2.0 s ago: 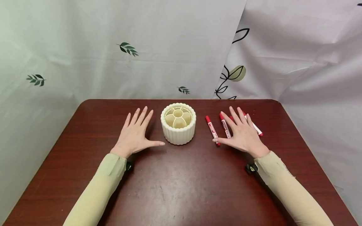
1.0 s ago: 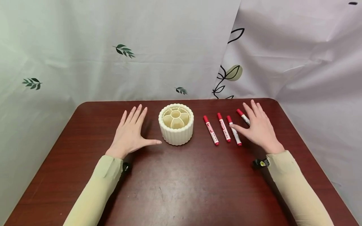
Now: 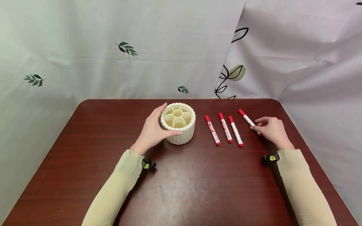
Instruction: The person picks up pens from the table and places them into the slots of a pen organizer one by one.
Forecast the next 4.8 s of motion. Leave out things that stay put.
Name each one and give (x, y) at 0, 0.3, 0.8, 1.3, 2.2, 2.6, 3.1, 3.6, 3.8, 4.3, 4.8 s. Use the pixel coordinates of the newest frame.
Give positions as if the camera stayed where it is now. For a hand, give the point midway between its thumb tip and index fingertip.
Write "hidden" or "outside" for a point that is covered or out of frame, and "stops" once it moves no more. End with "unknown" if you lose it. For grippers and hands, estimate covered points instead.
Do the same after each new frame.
red and white marker: (249, 121) (249, 121) (249, 114) (243, 103) (219, 99) (204, 105) (194, 112) (191, 116) (192, 116) (191, 108) (191, 108)
right hand: (254, 126) (253, 127) (254, 120) (249, 108) (225, 95) (207, 100) (193, 109) (188, 115) (187, 116) (194, 115) (214, 116)

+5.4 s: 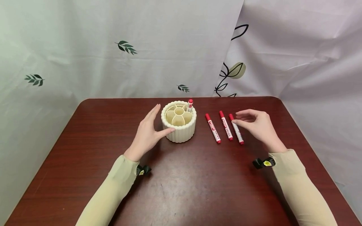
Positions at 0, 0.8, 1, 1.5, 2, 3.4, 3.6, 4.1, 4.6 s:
red and white marker: (236, 129) (235, 129) (236, 129) (235, 125) (237, 114) (226, 95) (224, 94) (206, 97) (194, 108)
left hand: (164, 117) (173, 116) stops
right hand: (233, 118) (236, 133) (237, 135) (239, 131) (243, 120) (237, 92) (235, 85) (213, 89) (193, 103)

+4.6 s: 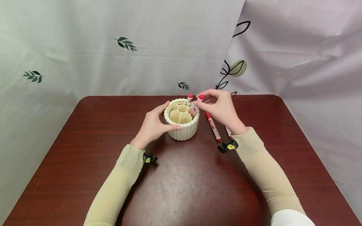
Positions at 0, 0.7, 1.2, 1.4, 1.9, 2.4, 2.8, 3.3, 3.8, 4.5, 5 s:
red and white marker: (196, 106) (194, 109) (190, 99) stops
red and white marker: (228, 132) (228, 132) (228, 132) (228, 132) (228, 132) (228, 132) (227, 127) (226, 126) (225, 124) (226, 117) (229, 114)
left hand: (173, 114) (173, 114) (173, 113) (172, 114) (169, 118) (167, 121) (168, 117) (175, 115) stops
right hand: (194, 101) (191, 106) (199, 105) (208, 106) (224, 114) (228, 125) (227, 128) (226, 130) (229, 127) (231, 121) (236, 112)

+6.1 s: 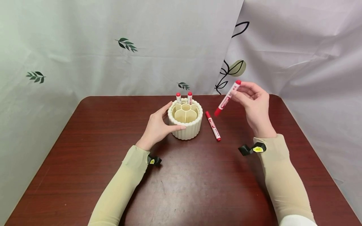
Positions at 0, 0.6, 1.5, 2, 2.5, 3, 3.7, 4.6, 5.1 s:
red and white marker: (227, 98) (206, 91) (198, 103) (197, 105) (194, 100) stops
right hand: (233, 87) (210, 79) (197, 99) (196, 103) (199, 103) (212, 113) (215, 126) (215, 130) (215, 131)

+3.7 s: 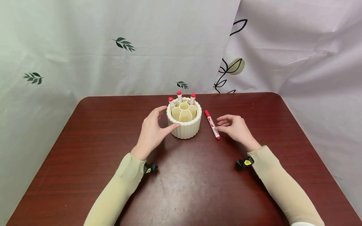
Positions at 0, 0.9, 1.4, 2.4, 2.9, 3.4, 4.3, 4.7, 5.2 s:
red and white marker: (212, 124) (212, 125) (212, 124) (222, 111) (224, 106) (222, 91) (216, 90) (208, 94) (198, 101)
left hand: (169, 116) (176, 112) stops
right hand: (215, 125) (214, 129) (215, 130) (230, 108) (230, 99) (229, 83) (223, 81) (211, 83) (195, 95)

